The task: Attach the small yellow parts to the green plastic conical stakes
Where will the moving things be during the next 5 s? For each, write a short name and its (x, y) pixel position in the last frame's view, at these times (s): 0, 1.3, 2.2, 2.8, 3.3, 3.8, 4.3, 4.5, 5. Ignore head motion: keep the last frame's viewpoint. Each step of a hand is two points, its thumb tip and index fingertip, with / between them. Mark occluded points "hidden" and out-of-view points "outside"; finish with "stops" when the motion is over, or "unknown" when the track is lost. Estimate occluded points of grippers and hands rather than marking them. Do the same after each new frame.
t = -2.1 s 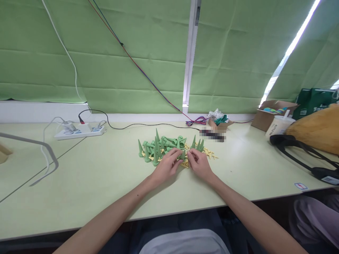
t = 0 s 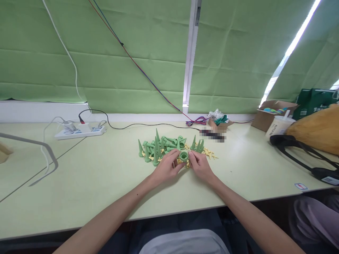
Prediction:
left hand: (185, 162)/(182, 163) (184, 156)/(178, 160) (184, 157)/(183, 156) (179, 150)/(179, 166) (179, 149)/(178, 160) (184, 157)/(178, 161) (183, 157)/(181, 156) (182, 156)/(177, 159) (175, 147)/(178, 162)
right hand: (189, 152)/(193, 163) (186, 154)/(189, 161) (187, 153)/(190, 163) (187, 156)/(188, 164) (184, 151)/(185, 158) (185, 151)/(189, 160) (187, 150)/(190, 163) (186, 150)/(189, 161) (185, 150)/(188, 160)

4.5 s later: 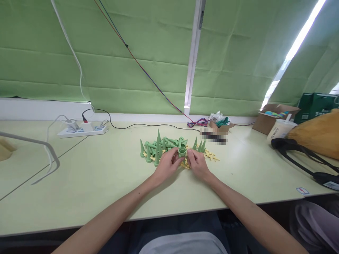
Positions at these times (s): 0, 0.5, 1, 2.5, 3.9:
left hand: (184, 157)/(179, 160) (177, 148)/(180, 163) (181, 150)/(183, 165) (183, 155)/(180, 154) (179, 149)/(177, 155)

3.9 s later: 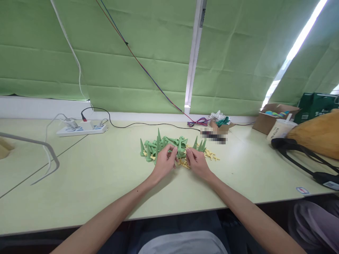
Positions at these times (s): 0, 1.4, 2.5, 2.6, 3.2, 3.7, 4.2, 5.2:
left hand: (179, 148)/(177, 154) (185, 152)/(182, 159) (185, 157)/(184, 151) (185, 156)/(184, 151) (180, 147)/(183, 165) (183, 150)/(182, 160) (184, 155)/(181, 158) (183, 158)/(187, 157)

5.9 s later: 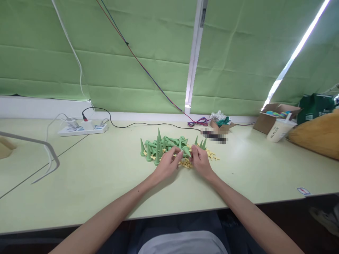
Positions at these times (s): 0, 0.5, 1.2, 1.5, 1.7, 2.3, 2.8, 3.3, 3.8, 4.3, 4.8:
green plastic conical stake: (186, 151) (186, 158) (186, 160) (186, 158) (185, 155) (186, 157) (184, 154) (184, 149) (180, 153) (181, 155) (183, 157)
left hand: (183, 152)/(183, 157) (186, 152)/(187, 164) (188, 160)/(183, 164) (188, 161)/(182, 164) (187, 160)/(181, 164) (190, 163)/(182, 165) (186, 160)/(180, 163) (184, 154)/(180, 161) (178, 145)/(178, 163) (182, 148)/(181, 164) (184, 151)/(180, 164)
right hand: (192, 146)/(192, 157) (189, 148)/(191, 159) (190, 148)/(191, 162) (189, 148)/(192, 165) (189, 148)/(191, 163) (189, 148)/(194, 164) (189, 148)/(194, 161) (189, 148)/(192, 158) (186, 152)/(191, 161) (186, 151)/(190, 161) (187, 151)/(189, 159)

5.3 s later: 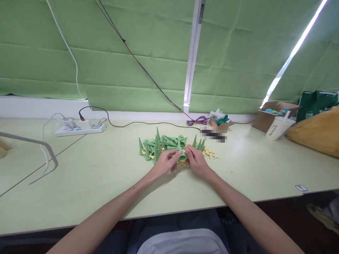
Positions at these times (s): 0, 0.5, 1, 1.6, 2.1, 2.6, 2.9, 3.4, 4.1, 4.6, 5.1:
left hand: (183, 152)/(179, 162) (186, 158)/(181, 158) (186, 158)/(183, 157) (185, 157)/(179, 158) (183, 157)/(182, 155) (181, 148)/(181, 161) (183, 150)/(183, 162) (185, 154)/(180, 161) (185, 158)/(178, 159) (184, 159)/(182, 152) (182, 158)/(182, 153)
right hand: (186, 150)/(187, 157) (186, 149)/(189, 160) (186, 148)/(190, 163) (186, 149)/(188, 160) (186, 148)/(188, 161) (188, 146)/(189, 157) (187, 148)/(188, 159) (187, 148)/(189, 160) (187, 148)/(189, 163) stops

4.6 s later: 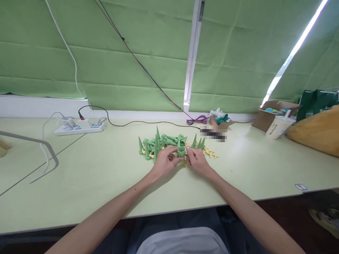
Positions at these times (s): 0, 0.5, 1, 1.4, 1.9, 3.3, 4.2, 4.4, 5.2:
left hand: (184, 158)/(182, 151) (182, 157)/(182, 153) (183, 154)/(181, 149) (178, 144)/(181, 160) (182, 148)/(183, 162) (183, 159)/(184, 157) (184, 160)/(186, 160) (183, 161)/(188, 160) (179, 154)/(183, 148)
right hand: (187, 147)/(189, 163) (186, 147)/(189, 163) (187, 146)/(188, 158) (186, 147)/(188, 159) (185, 149)/(188, 159) (186, 147)/(189, 165) (185, 148)/(192, 159) (184, 149)/(192, 159) (188, 145)/(189, 156)

